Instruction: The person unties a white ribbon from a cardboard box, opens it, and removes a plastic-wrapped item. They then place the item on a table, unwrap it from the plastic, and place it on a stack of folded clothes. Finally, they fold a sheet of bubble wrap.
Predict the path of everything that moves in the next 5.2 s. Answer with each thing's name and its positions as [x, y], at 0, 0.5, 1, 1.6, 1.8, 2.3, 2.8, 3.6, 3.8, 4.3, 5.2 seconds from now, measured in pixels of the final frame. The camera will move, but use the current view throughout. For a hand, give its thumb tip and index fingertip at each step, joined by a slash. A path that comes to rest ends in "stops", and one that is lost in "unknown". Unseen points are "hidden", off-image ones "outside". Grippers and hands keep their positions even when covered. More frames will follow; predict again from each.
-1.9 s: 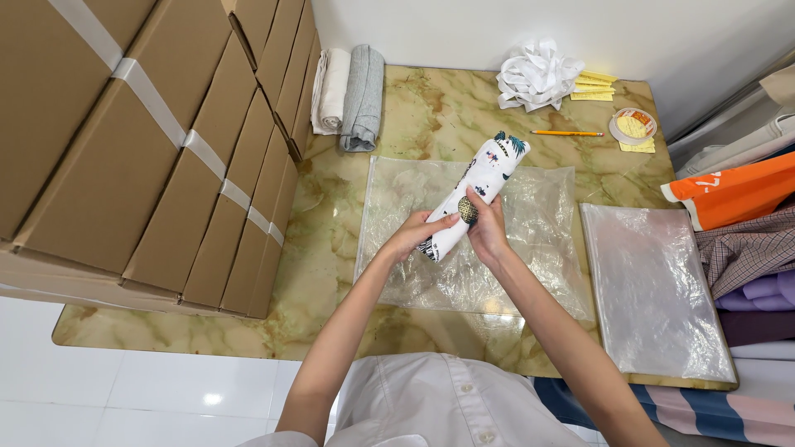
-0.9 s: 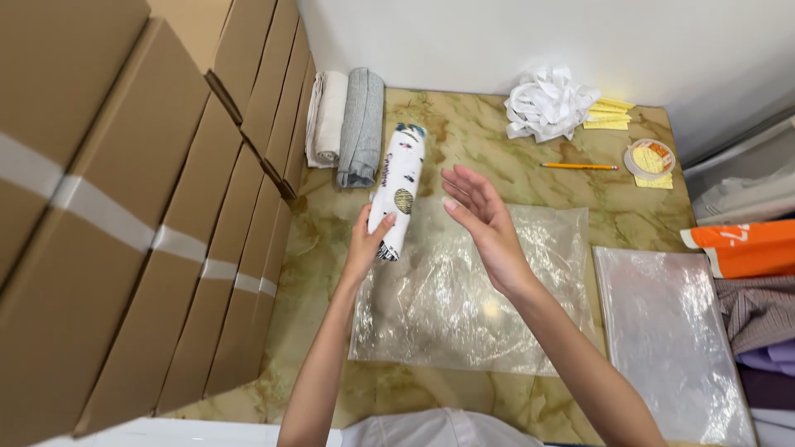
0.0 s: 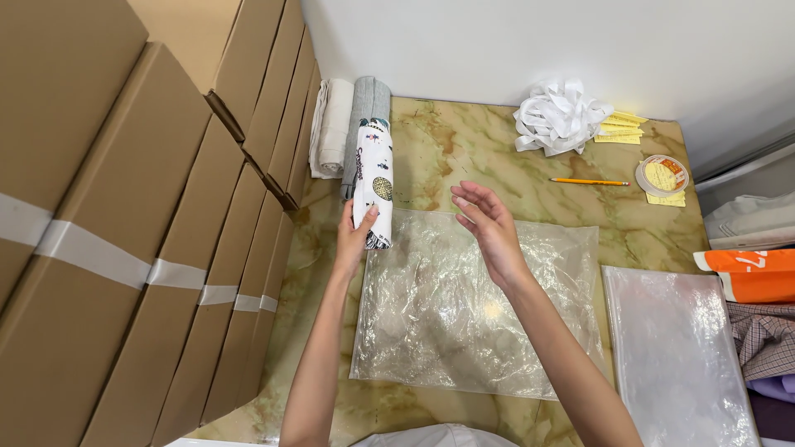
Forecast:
rolled white patterned cloth: [374, 181] [375, 183] [376, 185] [379, 184] [372, 148] [347, 105] [346, 113] stops
clear plastic bag: [476, 300] [476, 300] [476, 300] [476, 300] [476, 300] [476, 300] [476, 300] [488, 295] [488, 299] [495, 301] [484, 305]
left hand: [377, 207]/[368, 198] [378, 207]/[369, 199] [379, 209]/[370, 200] [387, 209]/[371, 193] [379, 178]/[360, 162] [347, 149]/[322, 132] [379, 191]/[352, 172] [486, 249]/[480, 224] [484, 261]/[479, 237] [439, 230]/[429, 207] [439, 256]/[434, 232]
right hand: [459, 203]/[462, 183] [459, 201]/[461, 183] [459, 197]/[462, 180] [455, 199]/[454, 185] [459, 201]/[456, 187] [477, 209]/[474, 198] [533, 223]/[530, 212] [488, 253]/[492, 235] [485, 252]/[484, 230] [567, 243]/[585, 227] [535, 259]/[552, 241]

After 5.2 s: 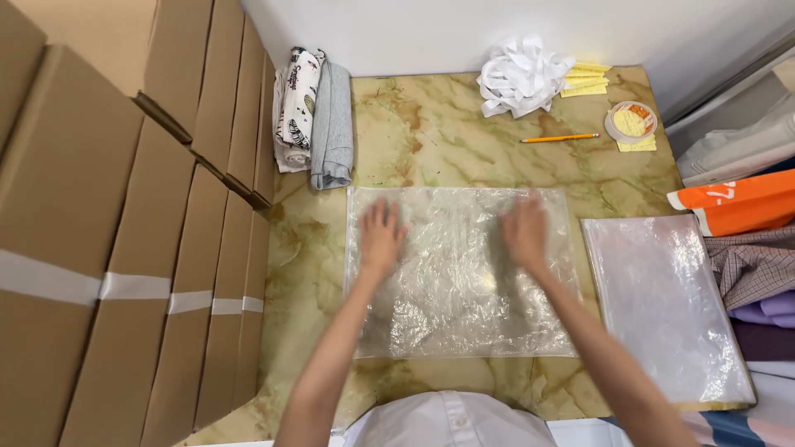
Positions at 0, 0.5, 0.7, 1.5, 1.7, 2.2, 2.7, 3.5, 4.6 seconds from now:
clear plastic bag: [458, 268] [452, 270] [450, 270] [449, 271] [453, 273] [455, 272] [418, 274] [417, 270] [410, 271]
left hand: [406, 226]/[398, 204] [373, 262]/[366, 241] [403, 267]/[395, 247] [376, 306]/[363, 282] [377, 309]/[365, 285] [349, 281]/[342, 287] [307, 297]/[303, 305] [306, 294]/[298, 296] [302, 292]/[294, 294]
right hand: [502, 215]/[517, 194] [521, 271]/[527, 247] [474, 283]/[481, 258] [425, 318]/[425, 289] [455, 307]/[449, 283] [513, 294]/[526, 272] [465, 240]/[471, 213] [414, 232]/[416, 204] [476, 299]/[477, 278]

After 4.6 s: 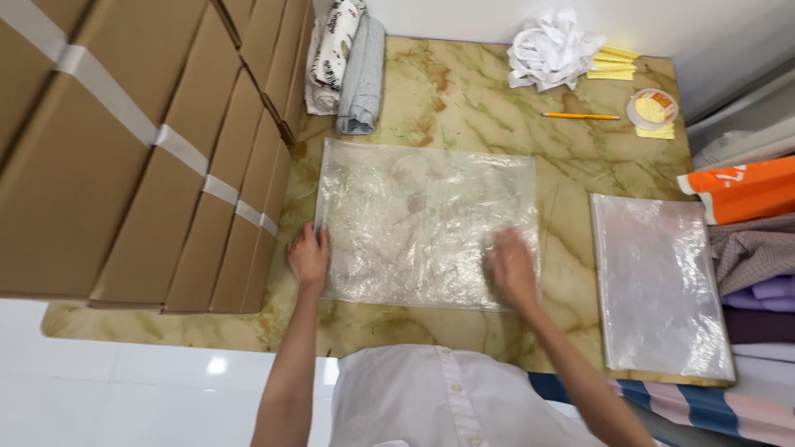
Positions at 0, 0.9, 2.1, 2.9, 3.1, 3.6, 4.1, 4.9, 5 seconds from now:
clear plastic bag: [429, 223] [451, 231] [471, 235] [474, 228] [472, 229] [473, 225] [476, 231] [447, 235] [446, 232]
left hand: [323, 227]/[315, 227] [464, 226]/[459, 229] [465, 251]/[461, 227] [474, 251]/[466, 229] [475, 250]/[467, 229] [474, 249]/[470, 229] [430, 241]/[419, 222] [419, 263]/[418, 242] [419, 261]/[417, 242]
right hand: [491, 252]/[494, 235] [512, 232]/[497, 232] [520, 239]/[531, 225] [532, 251]/[539, 239] [528, 250]/[530, 242] [500, 255]/[509, 236] [508, 255]/[536, 242] [424, 282]/[420, 257] [430, 281]/[426, 257]

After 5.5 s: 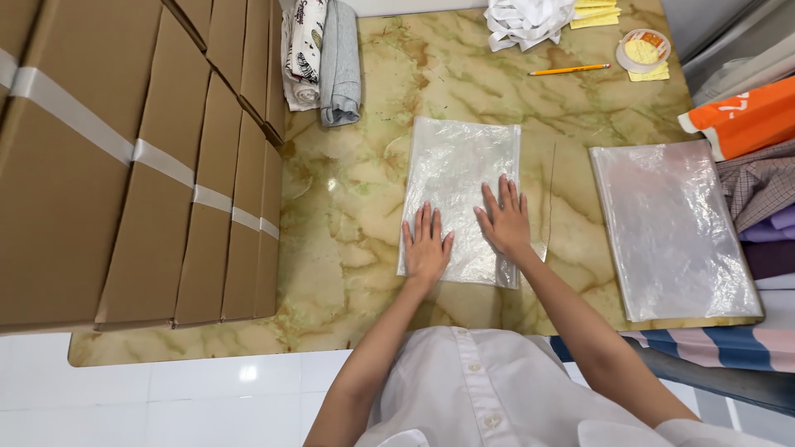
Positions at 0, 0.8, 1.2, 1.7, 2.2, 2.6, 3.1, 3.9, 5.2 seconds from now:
clear plastic bag: [462, 200] [468, 193] [456, 195] [563, 203] [637, 235] [639, 239] [646, 241] [664, 237] [668, 228]
left hand: [452, 232]/[438, 211] [441, 145]/[432, 124] [417, 195]/[407, 187] [516, 203]/[514, 194] [576, 232]/[570, 232] [588, 228]/[586, 228] [588, 236]/[585, 237] [637, 263]/[613, 234] [658, 286]/[643, 260]
right hand: [475, 208]/[483, 185] [487, 201]/[499, 178] [487, 216]/[503, 214] [617, 219]/[625, 216] [695, 254]/[703, 250] [702, 248]/[706, 245] [713, 252]/[718, 249] [674, 263]/[696, 241] [651, 281]/[657, 253]

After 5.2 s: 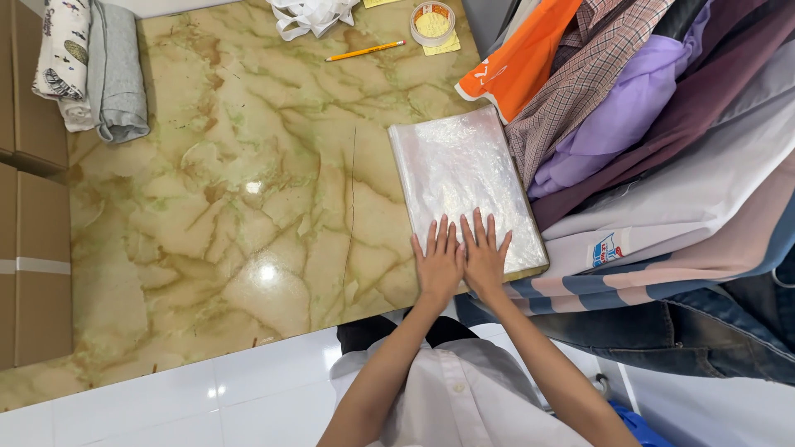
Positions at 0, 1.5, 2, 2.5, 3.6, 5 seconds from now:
clear plastic bag: [465, 191] [465, 201] [463, 195] [464, 192] [460, 200] [351, 275]
left hand: [463, 247]/[454, 225] [461, 259]/[441, 227] [438, 194]/[419, 168] [438, 197]/[418, 166] [433, 198]/[411, 145] [5, 295]/[52, 269]
right hand: [459, 243]/[460, 216] [452, 242]/[461, 218] [451, 222]/[458, 205] [461, 164]/[478, 132] [457, 145]/[468, 122] [189, 220]/[174, 207]

